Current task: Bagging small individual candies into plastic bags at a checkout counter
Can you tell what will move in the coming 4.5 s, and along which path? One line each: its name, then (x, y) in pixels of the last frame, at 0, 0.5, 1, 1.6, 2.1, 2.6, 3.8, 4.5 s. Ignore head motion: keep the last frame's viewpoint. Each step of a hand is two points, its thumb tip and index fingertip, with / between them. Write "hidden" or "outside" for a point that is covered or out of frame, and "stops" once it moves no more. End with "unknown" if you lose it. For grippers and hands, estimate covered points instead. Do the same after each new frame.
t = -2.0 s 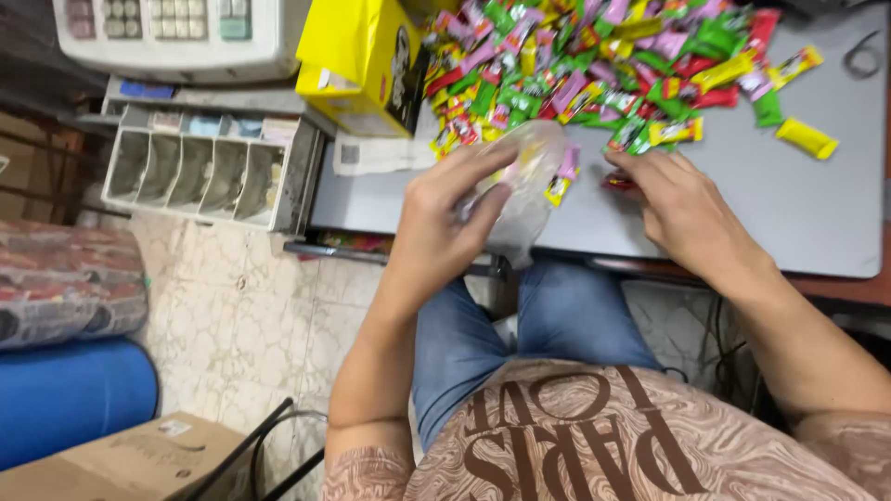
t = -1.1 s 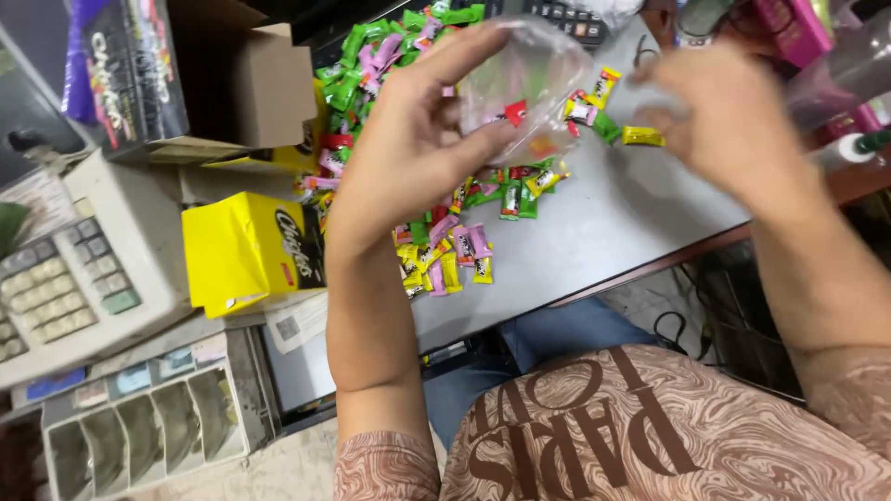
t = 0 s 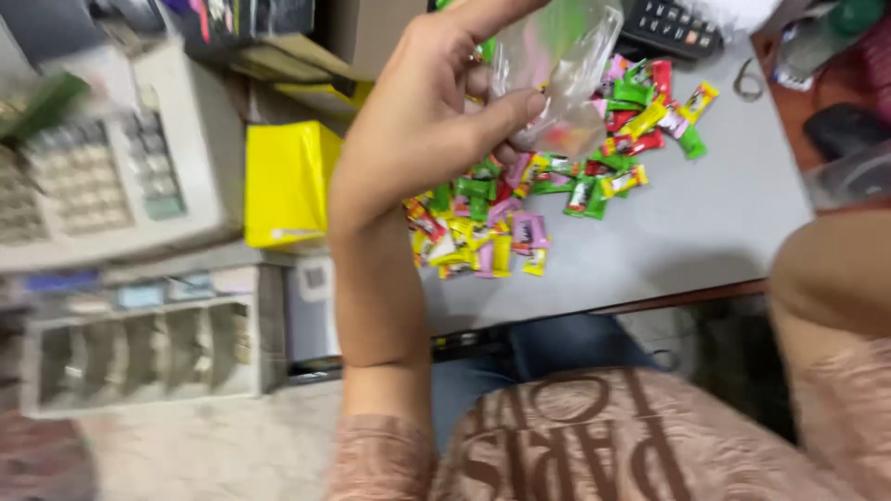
clear plastic bag of candies: (554, 72) (500, 41) (491, 59) (463, 44) (489, 74) (487, 88) (507, 100) (508, 103)
yellow wrapped candy: (697, 102) (697, 102) (697, 102) (697, 102) (697, 102) (697, 102) (506, 19) hidden
red wrapped candy: hidden hidden hidden hidden hidden hidden (621, 177) (646, 162)
left hand: (538, 94)/(552, 12) (488, 69)/outside (481, 64)/(461, 34) (461, 64)/outside (492, 67)/outside (486, 64)/(460, 23) (514, 68)/(506, 20) (504, 76)/(489, 69)

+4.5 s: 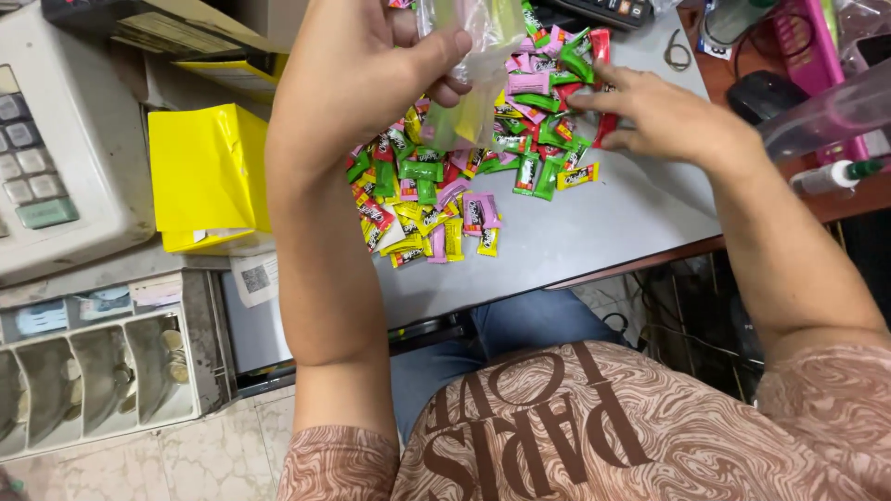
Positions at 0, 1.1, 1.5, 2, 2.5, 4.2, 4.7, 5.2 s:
clear plastic bag of candies: (471, 70) (474, 75) (464, 65) (484, 105) (470, 70) (447, 81) (442, 89) (427, 82)
red wrapped candy: hidden hidden (611, 58) (464, 28) hidden hidden hidden hidden
left hand: (464, 39)/(448, 32) (472, 49)/(452, 34) (460, 47)/outside (473, 50)/(478, 9) (435, 39)/(448, 18) (443, 21)/(448, 57) (427, 19)/(434, 35) (399, 20)/(406, 47)
right hand: (606, 148)/(568, 98) (596, 92)/(596, 32) (615, 86)/(602, 80) (509, 29)/(497, 16) (605, 83)/(585, 23) unknown

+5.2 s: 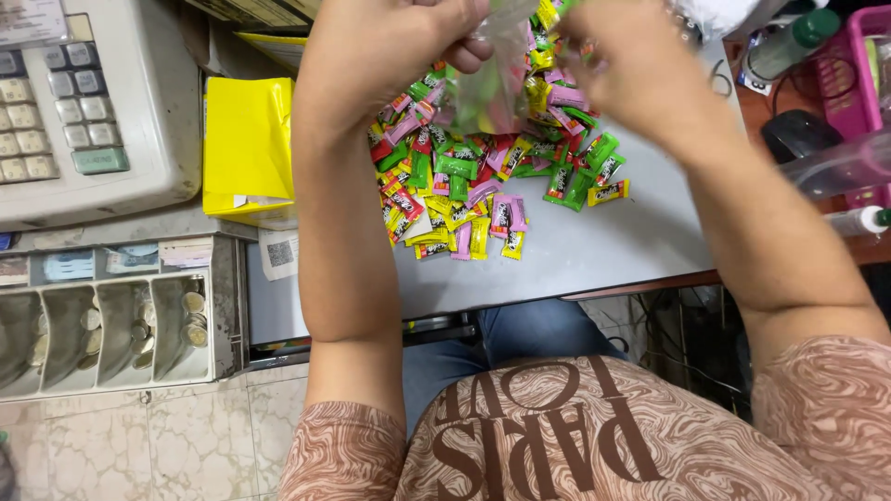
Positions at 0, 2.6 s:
clear plastic bag of candies: (494, 72) (512, 83)
left hand: (477, 8)/(479, 36) (504, 19)/(499, 50)

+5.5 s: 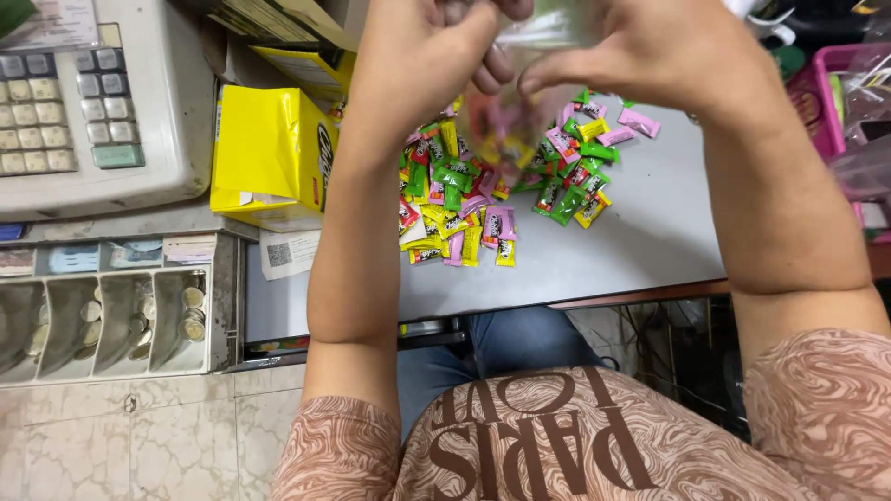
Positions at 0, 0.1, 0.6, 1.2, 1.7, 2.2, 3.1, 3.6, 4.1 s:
clear plastic bag of candies: (515, 100) (530, 110) (505, 173) (461, 197) (562, 293) (566, 265) (651, 223) (659, 221) (659, 221)
whitish stack of plastic bags: hidden hidden (765, 34) (765, 34) (765, 34) (765, 34) (765, 34) (765, 34) outside
left hand: (492, 18)/(515, 23) (526, 16)/outside (544, 159)/(564, 163) (537, 245)/(529, 242) (584, 268)/(612, 247) (580, 258)/(582, 251) (690, 218)/(670, 169) (663, 200)/(652, 177) (653, 66)/(658, 54)
right hand: (524, 80)/(521, 35) (555, 58)/(559, 41) (550, 261)/(570, 273) (571, 271)/(557, 266) (588, 254)/(591, 231) (589, 266)/(613, 250) (704, 68)/(691, 50) (689, 71)/(671, 40) (688, 32)/(699, 4)

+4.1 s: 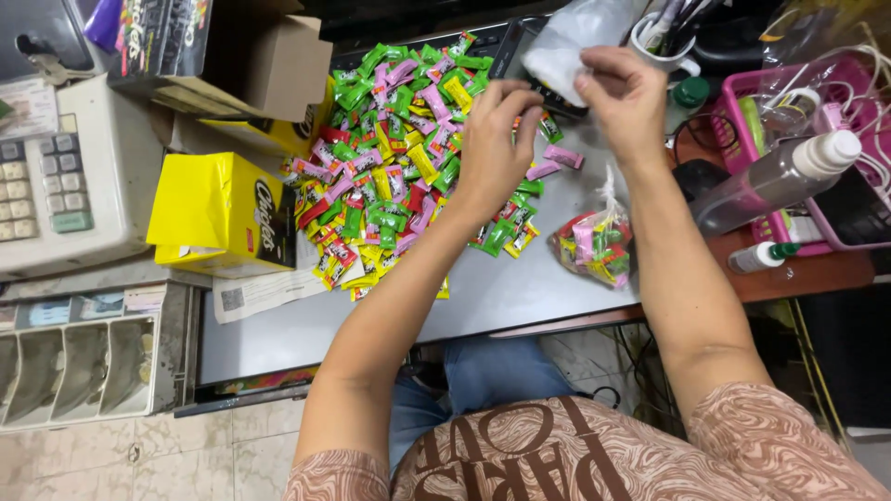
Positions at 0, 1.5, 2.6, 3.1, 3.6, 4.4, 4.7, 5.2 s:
small clear plastic bag: hidden hidden (480, 186) (452, 269) (465, 255) (447, 300) (410, 281) (446, 316)
whitish stack of plastic bags: (578, 45) (555, 135) (554, 57) (554, 57) hidden hidden hidden hidden
left hand: (539, 112)/(543, 102) (561, 138)/(534, 110) (493, 198)/(488, 188) (395, 274)/(378, 268) (381, 311)/(362, 273) (364, 291)/(334, 275) (399, 302)/(366, 297) (450, 326)/(418, 346)
right hand: (577, 79)/(582, 56) (610, 65)/(612, 63) (500, 200)/(494, 161) (498, 220)/(504, 209) (528, 214)/(536, 174) (496, 271)/(512, 215) (470, 297)/(488, 244) (490, 300)/(494, 289)

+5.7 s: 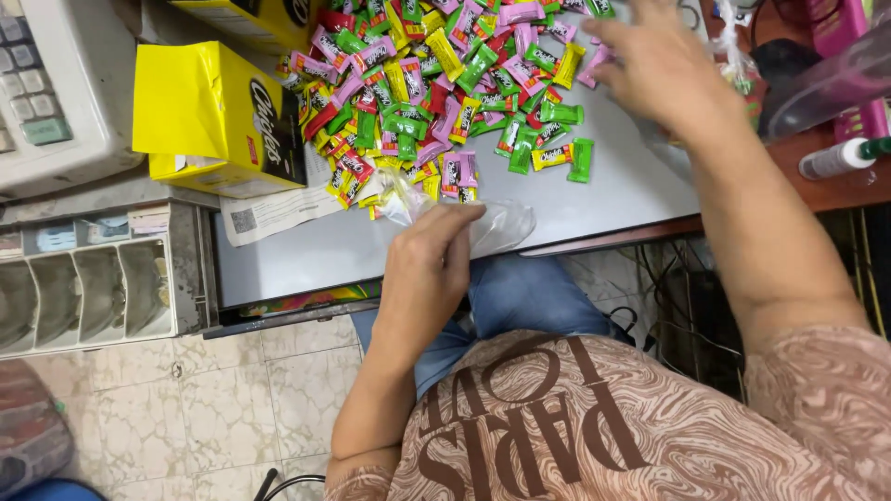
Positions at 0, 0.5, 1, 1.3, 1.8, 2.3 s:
small clear plastic bag: (480, 223) (481, 192) (475, 214) (485, 215) (504, 181) (494, 165)
pink wrapped candy: (610, 51) (610, 63) (481, 229) (475, 231) (499, 212) hidden
pink wrapped candy: (593, 65) (628, 67) hidden hidden hidden hidden
green wrapped candy: (561, 113) (561, 113) (561, 113) (559, 102) (564, 97) (511, 155)
left hand: (466, 227)/(481, 212) (460, 206)/(478, 181) (467, 232)/(478, 172) (466, 233)/(477, 174) (482, 203)/(497, 147) (471, 196)/(482, 133)
right hand: (594, 79)/(586, 34) (601, 77)/(609, 74) (535, 190)/(503, 182) (554, 115)/(538, 80) (549, 116)/(556, 76) (602, 164)/(538, 132)

